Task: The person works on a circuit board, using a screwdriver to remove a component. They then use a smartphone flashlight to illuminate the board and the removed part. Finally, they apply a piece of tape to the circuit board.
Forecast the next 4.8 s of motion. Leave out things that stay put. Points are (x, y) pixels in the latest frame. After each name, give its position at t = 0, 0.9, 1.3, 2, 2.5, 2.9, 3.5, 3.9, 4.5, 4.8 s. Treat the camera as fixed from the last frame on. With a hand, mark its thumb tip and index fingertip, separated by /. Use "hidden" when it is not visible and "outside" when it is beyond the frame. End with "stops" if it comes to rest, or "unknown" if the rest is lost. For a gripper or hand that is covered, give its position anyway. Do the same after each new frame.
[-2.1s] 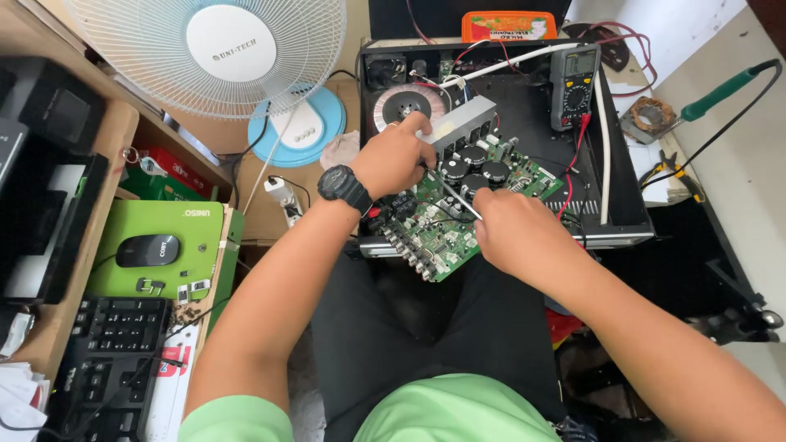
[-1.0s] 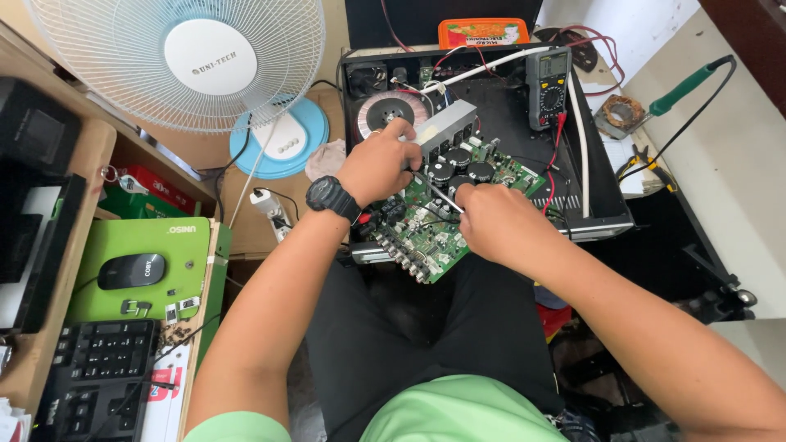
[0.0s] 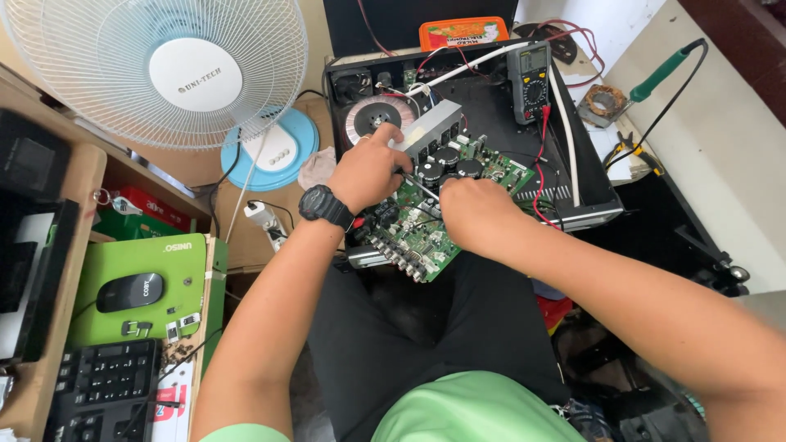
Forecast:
yellow and black screwdriver: (438, 200) (439, 201) (436, 199) (476, 239) (482, 232) (487, 228) (548, 216) (651, 205) (635, 198) (591, 177)
small black transistor: hidden hidden hidden hidden hidden hidden (405, 158) (473, 174) (472, 182) (472, 182)
left hand: (396, 178)/(402, 176) (398, 179)/(402, 175) (397, 178)/(403, 176) (402, 168)/(402, 173) (399, 165)/(398, 173) (395, 164)/(402, 160) (402, 166)/(407, 158) (469, 178)/(475, 172) (467, 191)/(475, 181) (467, 187)/(477, 174)
right hand: (456, 207)/(466, 215) (452, 202)/(464, 214) (448, 202)/(456, 208) (444, 204)/(456, 215) (451, 201)/(457, 205) (457, 199)/(458, 203) (521, 184)/(518, 195) (655, 169)/(642, 168) (626, 174)/(618, 147) (584, 178)/(577, 146)

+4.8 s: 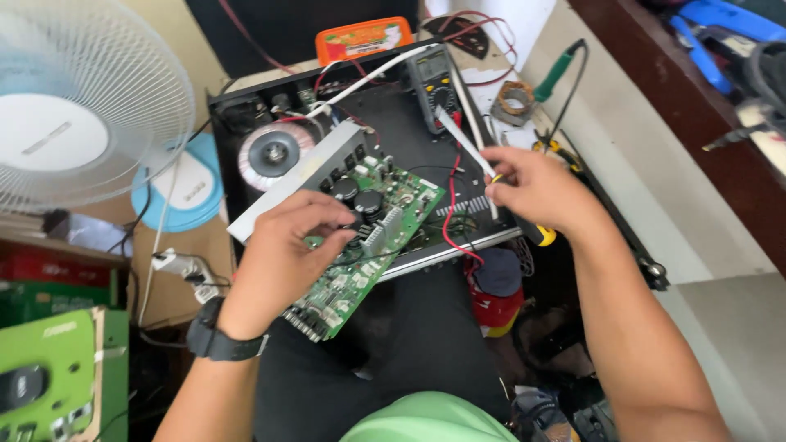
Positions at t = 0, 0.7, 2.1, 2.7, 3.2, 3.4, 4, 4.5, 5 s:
yellow and black screwdriver: (501, 187) (473, 165) (476, 187) (476, 187) (476, 187) hidden hidden hidden hidden
small black transistor: (351, 228) hidden (354, 233) (341, 238) (284, 279) (231, 344) (183, 386) (176, 370) (178, 366)
left hand: (347, 234)/(354, 220) (420, 259)/(404, 272) (338, 250)/(343, 243) (304, 274)/(294, 269) (226, 348)/(215, 348) (165, 396)/(153, 398) outside (60, 372)/(61, 372) (49, 370)/(60, 378)
right hand: (493, 190)/(484, 155) (469, 174)/(469, 158) (377, 238)/(370, 223) (357, 236)/(346, 234) (299, 279)/(291, 273) (248, 343)/(239, 338) (194, 382)/(191, 380) (187, 366)/(186, 364) (190, 361)/(188, 361)

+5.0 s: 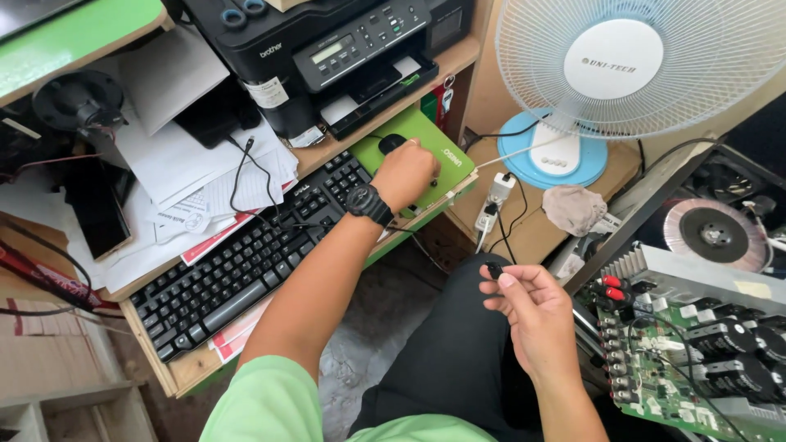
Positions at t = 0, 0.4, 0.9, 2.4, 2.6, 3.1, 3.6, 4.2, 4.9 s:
small black transistor: (494, 270) (495, 278) (505, 277) (249, 239) hidden hidden hidden hidden (464, 314)
gold-edged smartphone: (96, 206) (96, 206) (96, 206) (96, 206) (96, 206) (88, 173) (296, 263) (560, 360) (528, 357)
left hand: (410, 167)/(414, 180) (445, 217)/(447, 210) (491, 281)/(501, 260) (231, 230)/(254, 215) (147, 202)/(120, 200) (124, 191)/(70, 183) (336, 278)/(285, 237) (471, 301)/(487, 266) (456, 307)/(482, 299)
right hand: (504, 278)/(501, 275) (508, 283)/(501, 277) (516, 287)/(512, 290) (387, 267)/(381, 291) (378, 278)/(376, 301) (364, 298)/(363, 316) (392, 291)/(373, 258) (534, 382)/(563, 315) (504, 404)/(538, 325)

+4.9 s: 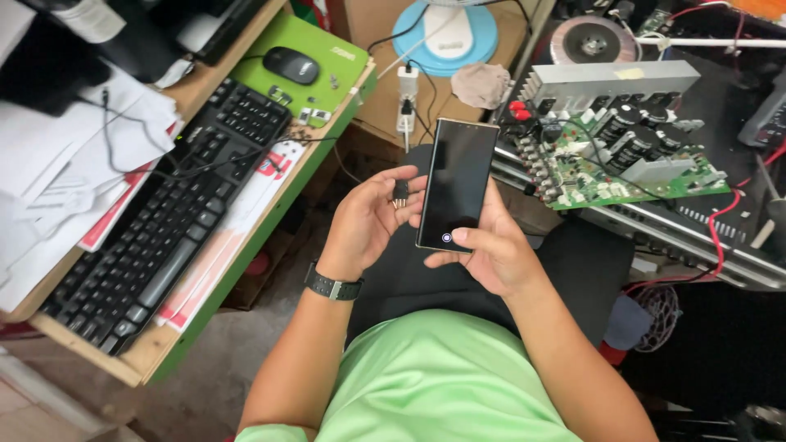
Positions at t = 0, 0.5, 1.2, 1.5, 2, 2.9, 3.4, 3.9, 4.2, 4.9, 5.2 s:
small black transistor: (400, 190) (377, 209) hidden hidden hidden (369, 198) (360, 201) stops
gold-edged smartphone: (458, 185) (440, 215) (415, 235) (418, 231) (424, 235) (402, 294) (408, 286) (411, 286) (412, 283) (404, 286) (402, 286)
left hand: (390, 185)/(412, 171) (364, 203)/(390, 181) (416, 187)/(425, 173) (449, 211)/(418, 168) (405, 238)/(406, 186) (349, 199)/(379, 166) (338, 201)/(376, 172) stops
right hand: (454, 239)/(462, 162) (427, 270)/(452, 179) (435, 244)/(431, 192) (451, 236)/(434, 191) (481, 227)/(431, 199) (459, 257)/(397, 289) (453, 260)/(408, 280) (456, 262)/(410, 280) (457, 260)/(411, 276) (449, 259)/(403, 276) (446, 261)/(401, 280)

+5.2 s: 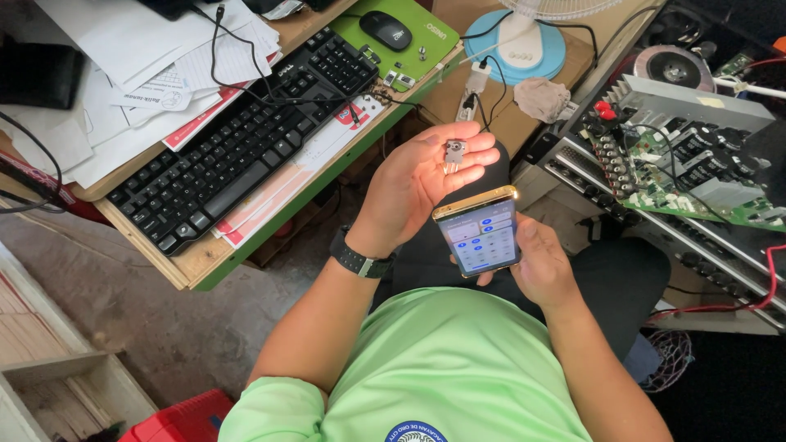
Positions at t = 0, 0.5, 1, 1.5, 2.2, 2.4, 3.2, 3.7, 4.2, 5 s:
small black transistor: (454, 152) (450, 149) (448, 149) (448, 149) (447, 149) (446, 150) (378, 140) (374, 75) (423, 69) (665, 57)
gold-edged smartphone: (479, 233) (478, 231) (476, 230) (475, 231) (475, 231) (474, 231) (475, 231) (469, 226) (499, 208) (724, 215)
left hand: (436, 142)/(476, 128) (434, 139)/(466, 120) (435, 136)/(461, 120) (434, 133)/(466, 122) (435, 133)/(467, 124) (434, 134)/(466, 124) (397, 149)/(401, 121) (385, 78)/(372, 48) (432, 74)/(426, 54) (673, 64)/(671, 47)
right hand: (524, 220)/(469, 234) (525, 219)/(473, 234) (523, 216)/(471, 233) (522, 215)/(472, 233) (522, 218)/(473, 231) (520, 217)/(472, 230) (519, 215)/(471, 234) (513, 219)/(461, 218) (542, 199)/(490, 203) outside/(693, 206)

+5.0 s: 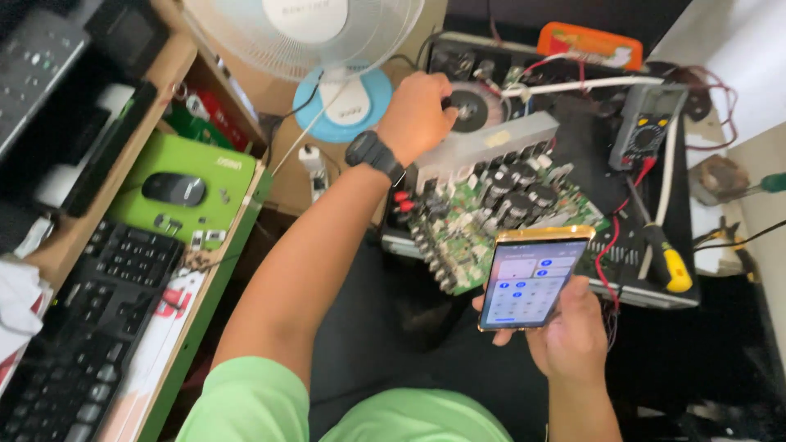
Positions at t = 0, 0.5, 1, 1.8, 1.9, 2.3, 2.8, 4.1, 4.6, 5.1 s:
green circuit board with heatsink: (497, 203) (497, 203) (498, 199) (561, 179) (569, 183) (566, 187) (562, 178) stops
small black transistor: (447, 103) hidden hidden hidden hidden hidden hidden (450, 163) (450, 173) (450, 179)
gold-edged smartphone: (531, 280) (554, 257) (563, 254) (610, 260) (600, 259) (564, 255) (531, 245) (496, 259) (481, 257) (476, 259)
left hand: (456, 108)/(448, 92) (471, 94)/(443, 105) (475, 165)/(443, 155) (547, 143)/(519, 129) (546, 147)/(521, 137) (543, 149)/(521, 133) (424, 166)/(426, 174) (439, 163)/(431, 174) (436, 174)/(428, 182) (435, 178)/(430, 184)
right hand: (579, 283)/(509, 270) (605, 257)/(532, 245) (614, 255)/(541, 240) (659, 269)/(584, 247) (649, 265)/(578, 243) (614, 259)/(546, 246) (585, 236)/(511, 240) (541, 248)/(472, 253) (526, 247)/(461, 254) (520, 251)/(460, 260)

